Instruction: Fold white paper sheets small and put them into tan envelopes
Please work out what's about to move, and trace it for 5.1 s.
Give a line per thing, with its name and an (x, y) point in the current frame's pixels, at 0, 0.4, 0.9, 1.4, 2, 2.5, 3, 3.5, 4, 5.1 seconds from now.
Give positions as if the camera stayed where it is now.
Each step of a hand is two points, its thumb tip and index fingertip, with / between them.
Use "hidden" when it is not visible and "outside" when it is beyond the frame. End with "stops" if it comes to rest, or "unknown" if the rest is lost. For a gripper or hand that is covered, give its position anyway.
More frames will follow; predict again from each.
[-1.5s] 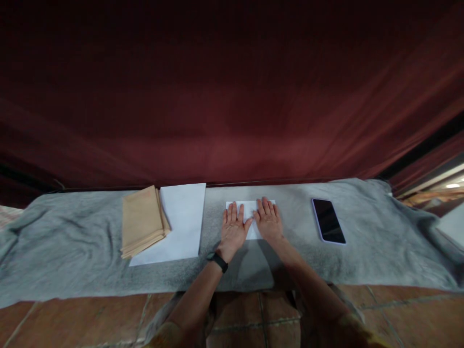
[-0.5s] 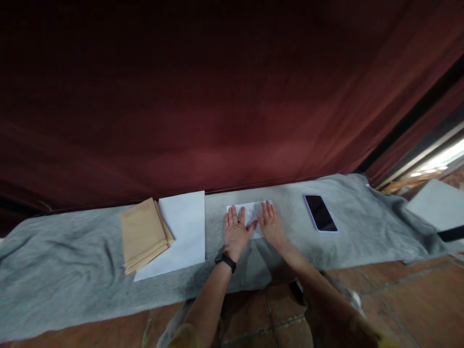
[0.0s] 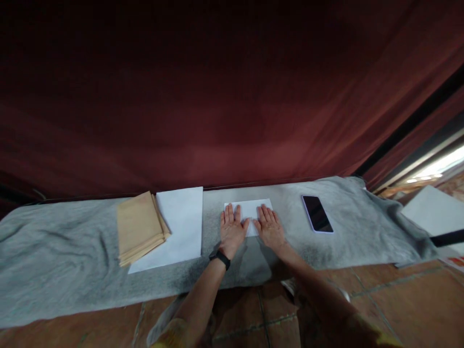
left hand: (247, 220)/(238, 207) (240, 220)/(233, 208) (262, 237)/(256, 220) (271, 255)/(259, 231) (254, 236)/(256, 227) (251, 214)/(245, 204) (246, 214)/(237, 203) (246, 214)/(232, 203) (246, 215)/(233, 203) (256, 215)/(250, 204)
right hand: (256, 221)/(259, 209) (257, 222)/(261, 209) (262, 219)/(259, 210) (259, 215)/(258, 208) (250, 215)/(247, 206) (252, 216)/(248, 206) (257, 214)/(261, 203) (263, 212)/(267, 202) (253, 220)/(253, 208) (262, 217)/(264, 205)

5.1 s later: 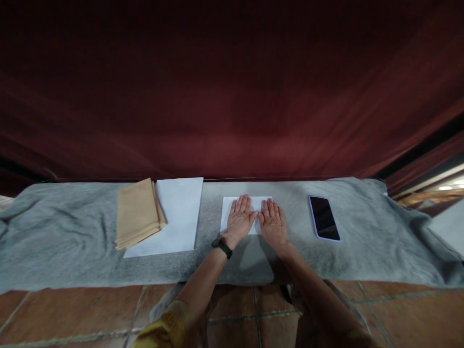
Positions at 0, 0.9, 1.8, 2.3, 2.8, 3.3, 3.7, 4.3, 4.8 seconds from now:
left hand: (255, 213)/(250, 200) (258, 248)/(255, 226) (256, 216)/(252, 204) (249, 211)/(250, 201) (244, 210)/(243, 198) (242, 210)/(233, 197) (239, 210)/(235, 197) (237, 210)/(230, 198) (250, 218)/(249, 205)
right hand: (261, 215)/(265, 203) (261, 215)/(265, 203) (262, 215)/(265, 203) (254, 212)/(253, 202) (254, 213)/(257, 201) (263, 210)/(271, 200) (246, 215)/(250, 203) (258, 215)/(264, 202) (259, 215)/(264, 202)

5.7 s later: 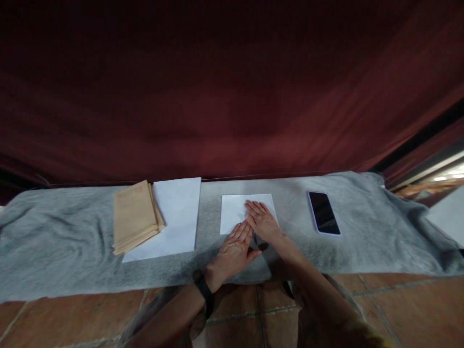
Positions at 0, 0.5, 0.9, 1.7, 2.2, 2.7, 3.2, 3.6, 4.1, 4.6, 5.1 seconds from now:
left hand: (260, 251)/(254, 229) (260, 255)/(257, 234) (244, 219)/(243, 208) (243, 212)/(231, 199) (243, 211)/(230, 198) (242, 212)/(231, 199) (252, 214)/(249, 200) (252, 210)/(248, 198) (258, 227)/(253, 210) (269, 259)/(257, 232) (261, 252)/(259, 242)
right hand: (247, 216)/(244, 206) (247, 210)/(246, 199) (247, 210)/(246, 199) (257, 208)/(264, 197) (270, 209)/(276, 198) (252, 218)/(253, 205) (256, 217)/(259, 204) (258, 217)/(259, 205) (265, 215)/(264, 204) (249, 219)/(246, 208) (248, 216)/(246, 204)

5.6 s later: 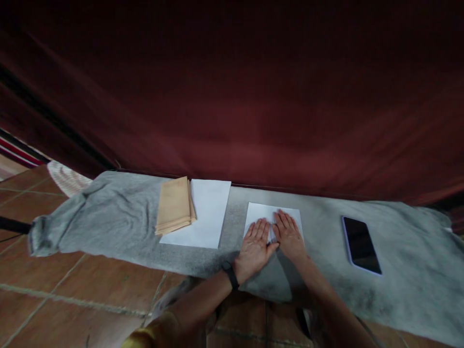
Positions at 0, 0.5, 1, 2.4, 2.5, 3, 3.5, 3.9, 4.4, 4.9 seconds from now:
left hand: (277, 245)/(270, 226) (272, 226)/(272, 214) (270, 220)/(269, 207) (274, 223)/(270, 209) (277, 226)/(274, 212) (278, 223)/(274, 209) (282, 232)/(278, 216) (284, 250)/(283, 232) (273, 230)/(272, 219) (273, 225)/(274, 212)
right hand: (275, 228)/(274, 215) (279, 227)/(278, 215) (285, 226)/(293, 215) (285, 225)/(291, 213) (285, 225)/(292, 213) (295, 230)/(298, 218) (296, 230)/(300, 218) (281, 231)/(280, 218) stops

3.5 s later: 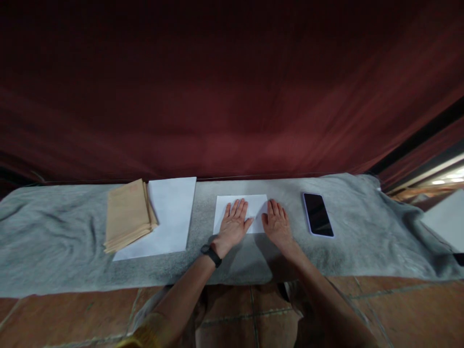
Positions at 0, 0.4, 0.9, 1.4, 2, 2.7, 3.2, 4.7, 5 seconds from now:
folded white paper sheet: (243, 214) (243, 214) (243, 214) (243, 214) (243, 214) (243, 214) (243, 214) (268, 187) (253, 196)
left hand: (252, 220)/(247, 205) (254, 237)/(252, 219) (242, 219)/(242, 209) (243, 214)/(243, 201) (239, 209)/(235, 196) (230, 212)/(222, 199) (230, 212)/(220, 200) (234, 207)/(233, 194) (235, 206)/(243, 202)
right hand: (265, 215)/(268, 203) (250, 219)/(249, 207) (249, 219)/(249, 207) (249, 218)/(249, 206) (250, 214)/(254, 201) (265, 212)/(270, 200) (251, 222)/(256, 208) (291, 195)/(289, 195) (252, 220)/(246, 215)

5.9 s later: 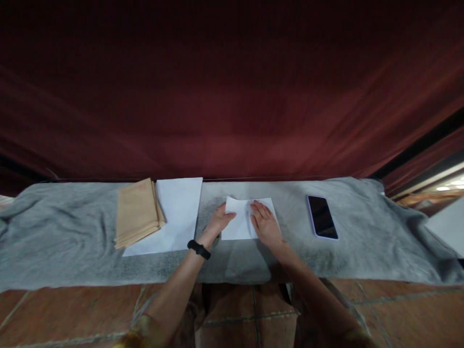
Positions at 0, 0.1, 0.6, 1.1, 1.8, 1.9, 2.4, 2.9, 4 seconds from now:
folded white paper sheet: (249, 218) (249, 218) (249, 219) (249, 219) (249, 219) (249, 219) (249, 219) (247, 221) (256, 210)
left hand: (235, 214)/(237, 209) (234, 214)/(233, 206) (250, 217)/(245, 204) (243, 217)/(232, 203) (235, 208)/(232, 198) (231, 208)/(232, 198) (229, 207)/(229, 201) (229, 208)/(225, 212) (238, 209)/(234, 198)
right hand: (253, 217)/(250, 206) (252, 218)/(250, 206) (254, 218)/(251, 205) (261, 217)/(266, 204) (250, 227)/(250, 212) (250, 227)/(251, 212) (251, 228)/(250, 213) (262, 226)/(252, 213) (272, 209)/(270, 206)

